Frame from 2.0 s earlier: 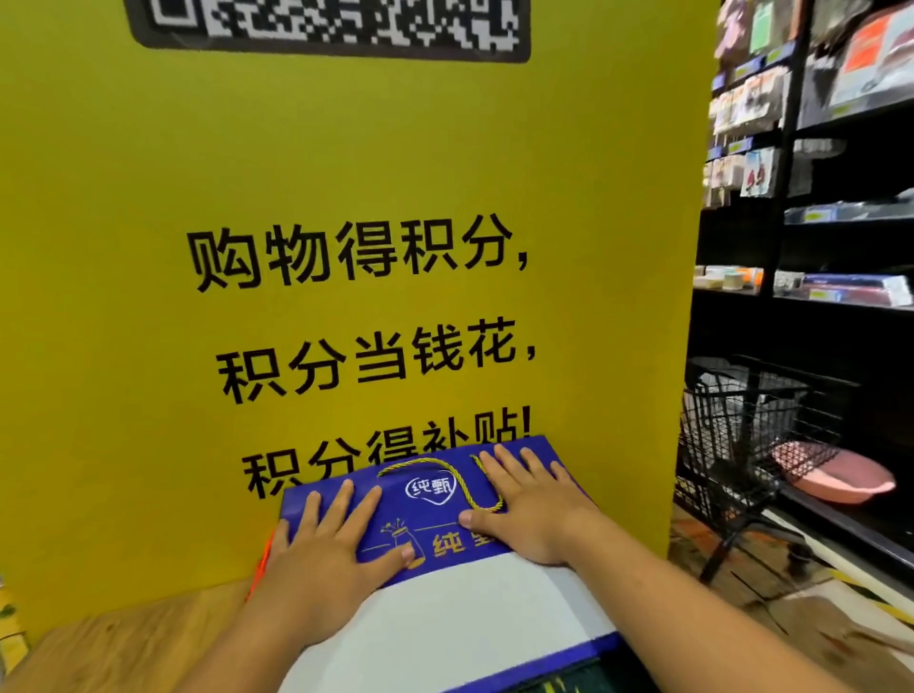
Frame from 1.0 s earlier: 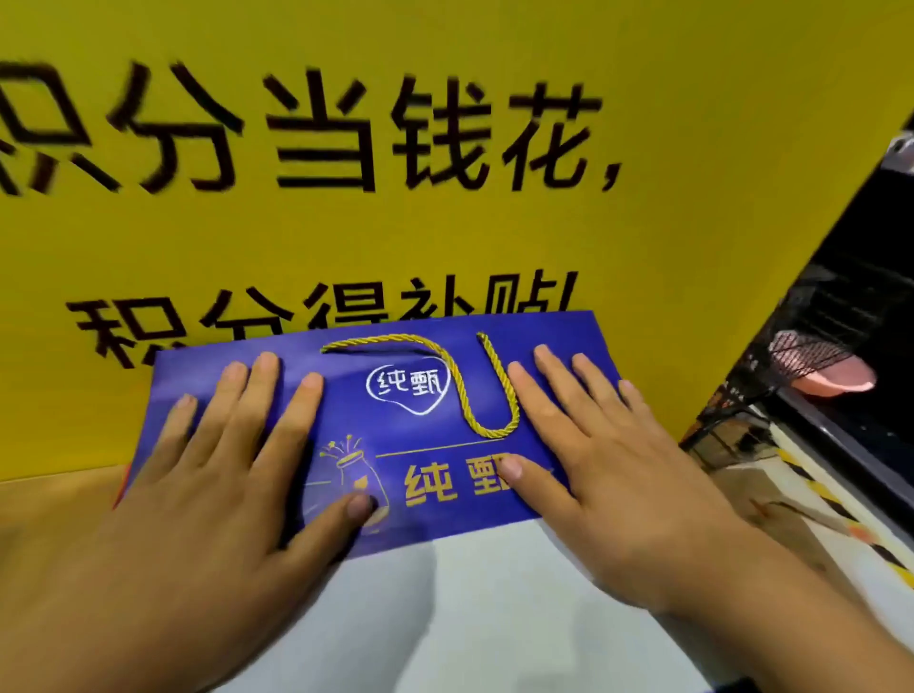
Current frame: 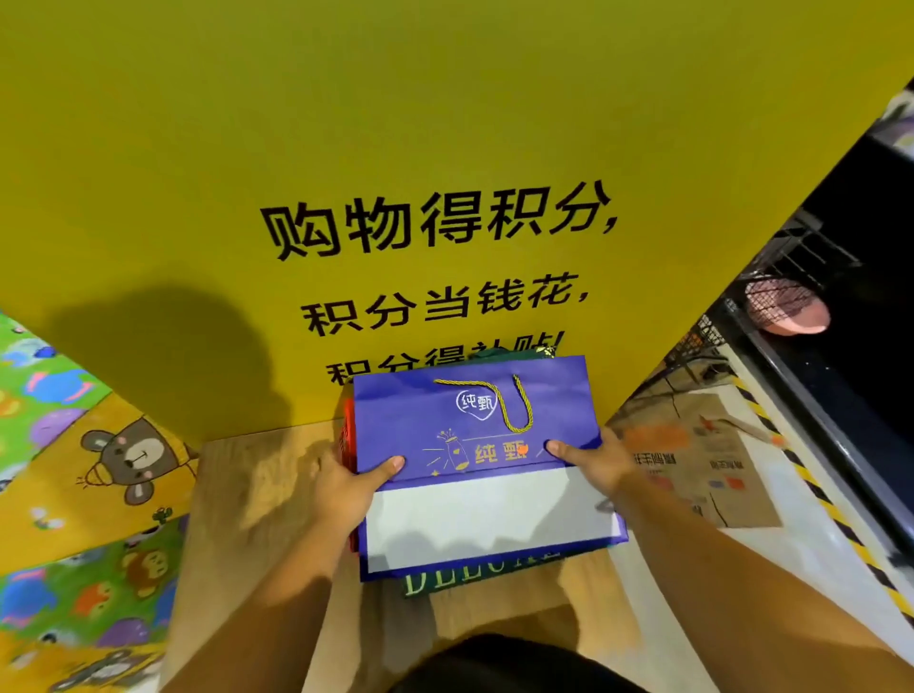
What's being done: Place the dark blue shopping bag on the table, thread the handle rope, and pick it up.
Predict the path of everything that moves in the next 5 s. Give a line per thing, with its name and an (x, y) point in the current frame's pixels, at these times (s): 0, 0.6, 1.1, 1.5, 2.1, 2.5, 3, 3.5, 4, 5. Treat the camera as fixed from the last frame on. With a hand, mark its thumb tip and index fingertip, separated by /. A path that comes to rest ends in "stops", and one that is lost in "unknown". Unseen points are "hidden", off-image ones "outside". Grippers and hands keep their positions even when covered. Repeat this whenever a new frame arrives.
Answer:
stack of flat paper shopping bags with dark blue one on top: (483, 464) (478, 464) (464, 472) (466, 467) (479, 460) (502, 463) (530, 501) (511, 474) (550, 470) outside
left hand: (408, 457)/(365, 460) (393, 454)/(383, 458) (387, 457)/(382, 456) (387, 447)/(394, 455) (392, 436)/(404, 456) (422, 451)/(435, 469) (445, 496)/(462, 504) (419, 465)/(431, 478) (458, 439)/(453, 447) outside
right hand: (547, 442)/(568, 435) (544, 441)/(545, 436) (536, 450)/(538, 432) (542, 442)/(544, 436) (551, 436)/(546, 440) (569, 430)/(565, 436) (598, 458)/(590, 461) (595, 454)/(586, 464) (663, 477)/(636, 473) outside

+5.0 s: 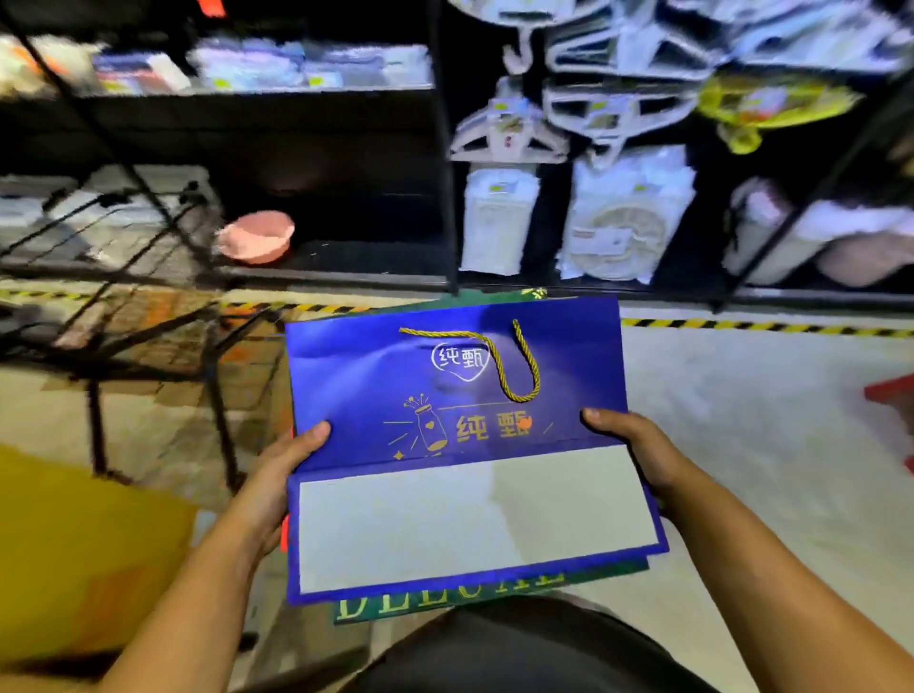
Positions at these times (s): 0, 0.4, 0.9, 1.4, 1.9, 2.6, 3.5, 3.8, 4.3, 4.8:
stack of flat paper shopping bags with dark blue one on top: (467, 446) (692, 397) outside outside hidden hidden hidden hidden hidden hidden
left hand: (343, 432)/(357, 428) (605, 318)/(606, 335) outside outside unknown
right hand: (593, 419)/(575, 420) (859, 444)/(827, 435) outside outside unknown

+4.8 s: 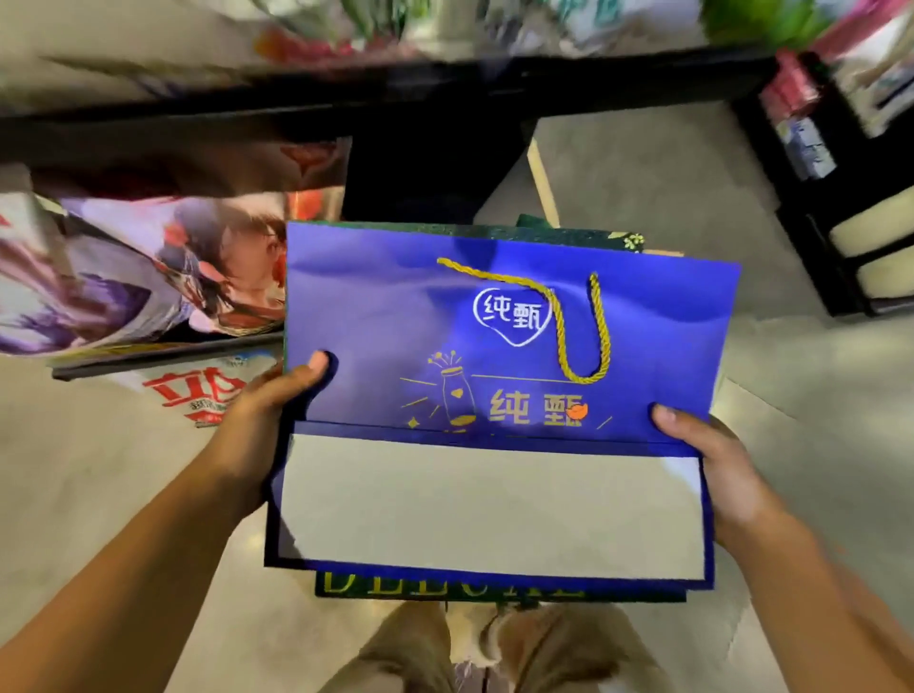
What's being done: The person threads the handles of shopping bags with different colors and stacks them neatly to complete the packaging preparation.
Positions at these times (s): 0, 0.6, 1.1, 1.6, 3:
stack of flat paper shopping bags with dark blue one on top: (500, 410) (508, 304) (492, 237) (480, 229) (465, 202)
left hand: (326, 367)/(356, 368) (398, 289)/(420, 288) (405, 219)/(422, 233) (402, 198)/(405, 215) (461, 193)/(422, 147)
right hand: (646, 416)/(621, 397) (607, 294)/(583, 307) (574, 226)/(552, 243) unknown

